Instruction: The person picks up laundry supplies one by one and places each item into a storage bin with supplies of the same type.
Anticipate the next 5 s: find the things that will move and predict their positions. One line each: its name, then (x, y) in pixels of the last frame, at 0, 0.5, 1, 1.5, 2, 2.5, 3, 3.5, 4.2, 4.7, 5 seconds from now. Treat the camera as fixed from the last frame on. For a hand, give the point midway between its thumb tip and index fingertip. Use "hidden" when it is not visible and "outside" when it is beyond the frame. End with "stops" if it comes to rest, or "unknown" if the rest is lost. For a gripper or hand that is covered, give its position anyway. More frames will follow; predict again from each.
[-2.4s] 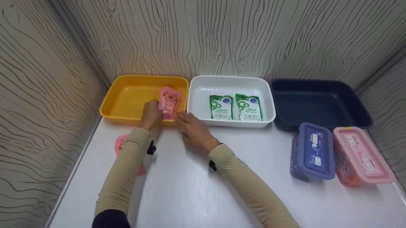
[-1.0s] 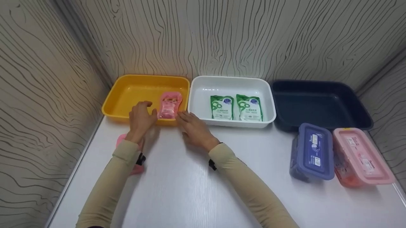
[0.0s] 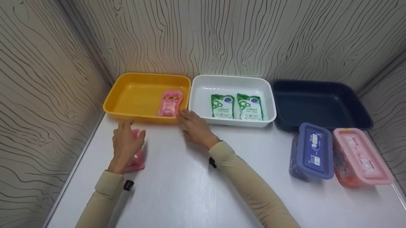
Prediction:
pink detergent pouch: (133, 151) (132, 150) (132, 150) (132, 149) (131, 149) (132, 146) (134, 140) (134, 133) (138, 115) (138, 105) (138, 101)
left hand: (145, 132) (137, 148) (136, 155) (133, 153) (129, 153) (127, 150) (133, 145) (134, 136) (137, 121) (136, 113) (136, 109)

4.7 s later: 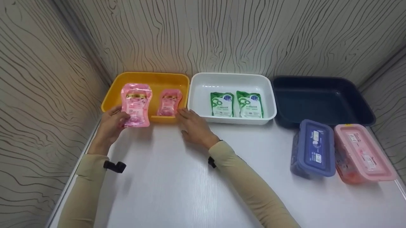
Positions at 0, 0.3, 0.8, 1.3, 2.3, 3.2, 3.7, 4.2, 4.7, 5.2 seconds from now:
pink detergent pouch: (136, 105) (136, 100) (138, 96) (140, 94) (141, 99) (144, 101) stops
left hand: (134, 113) (134, 109) (135, 105) (134, 104) (137, 105) (135, 107) (136, 106) (143, 104) (161, 107) (185, 112)

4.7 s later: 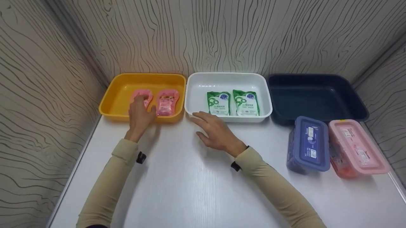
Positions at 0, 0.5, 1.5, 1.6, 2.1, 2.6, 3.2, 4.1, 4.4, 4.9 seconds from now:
blue lidded laundry pod box: (310, 145) (310, 145) (310, 145) (310, 145) (310, 145) (310, 145) (310, 144) (310, 139) (312, 137) (312, 133)
left hand: (158, 107) (181, 111) (248, 145) (255, 149) (289, 157) (300, 157) (300, 158) (299, 155) (300, 153) (302, 149)
right hand: (198, 131) (251, 126) (326, 147) (328, 149) (332, 156) (330, 157) (328, 157) (326, 152) (327, 152) (332, 148)

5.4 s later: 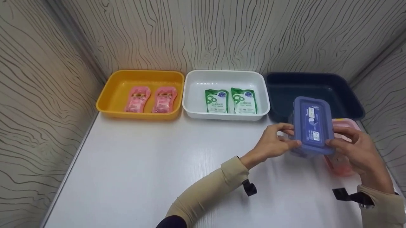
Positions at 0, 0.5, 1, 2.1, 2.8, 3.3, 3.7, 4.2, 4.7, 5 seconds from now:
blue lidded laundry pod box: (312, 126) (312, 117) (314, 106) (305, 90) (301, 88) (298, 90) (295, 92) stops
left hand: (301, 142) (300, 131) (302, 121) (299, 103) (295, 105) (291, 109) (290, 111) stops
right hand: (328, 139) (329, 131) (331, 120) (322, 101) (319, 97) (314, 99) (313, 101) stops

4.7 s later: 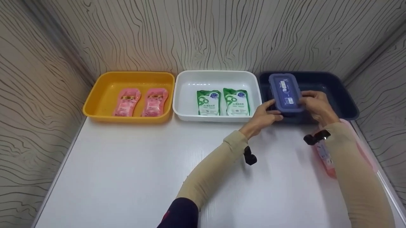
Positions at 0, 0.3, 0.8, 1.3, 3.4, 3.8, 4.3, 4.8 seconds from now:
pink lidded laundry pod box: (330, 152) (330, 152) (330, 152) (330, 152) (344, 149) (344, 148) (345, 146) (346, 141)
right hand: (304, 102) (304, 102) (305, 101) (320, 100) (363, 146) (364, 146) (366, 144) (367, 140)

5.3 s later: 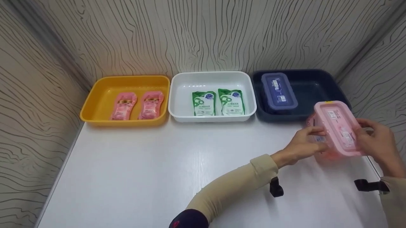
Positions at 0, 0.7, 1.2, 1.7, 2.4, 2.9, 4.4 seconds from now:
pink lidded laundry pod box: (337, 129) (338, 118) (334, 110) (330, 101) (326, 92) hidden (314, 93)
left hand: (331, 144) (336, 139) (336, 132) (329, 122) (297, 128) (281, 130) (278, 132)
right hand: (359, 128) (361, 118) (357, 110) (352, 102) (349, 91) unknown

